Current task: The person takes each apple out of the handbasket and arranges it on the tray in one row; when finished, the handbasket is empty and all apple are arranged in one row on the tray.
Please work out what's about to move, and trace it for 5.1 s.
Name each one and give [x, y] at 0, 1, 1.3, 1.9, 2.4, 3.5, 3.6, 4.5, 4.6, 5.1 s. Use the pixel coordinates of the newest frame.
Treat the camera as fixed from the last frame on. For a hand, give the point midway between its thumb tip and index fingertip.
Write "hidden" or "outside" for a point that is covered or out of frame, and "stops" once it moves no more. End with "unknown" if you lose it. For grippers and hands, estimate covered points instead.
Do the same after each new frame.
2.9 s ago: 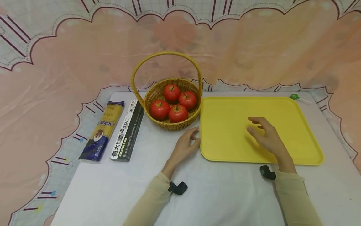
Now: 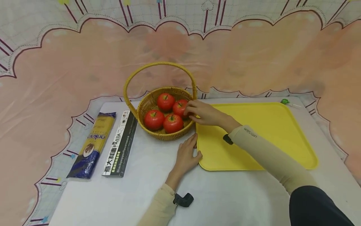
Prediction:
right hand: [184, 117] [176, 114] [175, 114] [173, 115] [172, 115] [172, 115] [172, 114] [173, 113] [173, 114] [176, 114]

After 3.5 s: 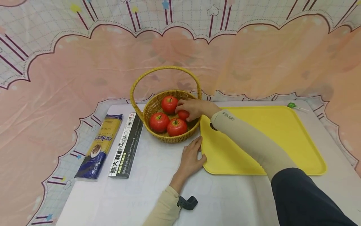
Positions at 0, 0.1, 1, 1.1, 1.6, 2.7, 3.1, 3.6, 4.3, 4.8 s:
red apple: [184, 112] [184, 112] [186, 112] [185, 112] [188, 113] [196, 112] [200, 112] [208, 109] [216, 110] [220, 112]
right hand: [178, 117] [177, 117] [178, 116] [178, 116] [181, 117] [188, 116] [192, 116] [199, 113] [207, 114] [211, 115]

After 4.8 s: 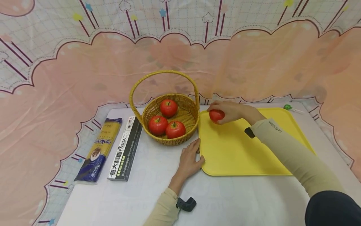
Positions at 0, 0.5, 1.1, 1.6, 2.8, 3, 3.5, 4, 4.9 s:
red apple: [217, 114] [220, 118] [220, 121] stops
right hand: [208, 117] [212, 121] [212, 124] [212, 123] [203, 120] [201, 120] [197, 121] [193, 121] [183, 123]

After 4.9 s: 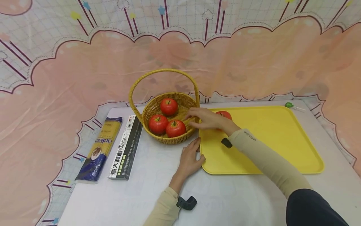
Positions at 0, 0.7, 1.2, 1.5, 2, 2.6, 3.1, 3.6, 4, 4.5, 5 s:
red apple: [176, 129] [176, 129] [176, 129] [175, 129] [175, 129] [175, 129] [178, 127] [181, 126] [182, 124] [184, 120] [190, 116]
right hand: [183, 122] [173, 126] [168, 129] [164, 132] [164, 133] [166, 133] [170, 130] [172, 128] [173, 127] [175, 122] [180, 118]

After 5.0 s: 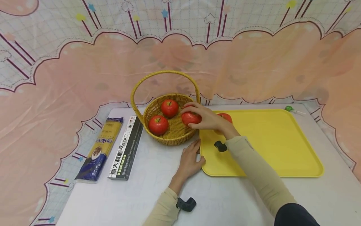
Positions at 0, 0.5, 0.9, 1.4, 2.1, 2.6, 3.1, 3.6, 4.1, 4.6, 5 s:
red apple: [191, 117] [204, 119] [215, 120] [227, 121] [233, 118] [237, 118] [240, 117] [243, 119] [242, 121] stops
right hand: [181, 119] [194, 121] [206, 123] [217, 120] [224, 118] [227, 116] [231, 116] [233, 117] [233, 119] stops

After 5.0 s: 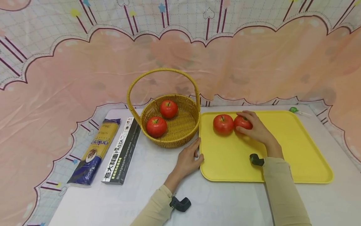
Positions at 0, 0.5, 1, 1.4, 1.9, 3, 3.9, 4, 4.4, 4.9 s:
right hand: [233, 121] [234, 118] [232, 115] [229, 115] [225, 112] [205, 111] [188, 112] [187, 112] [178, 112] [173, 111]

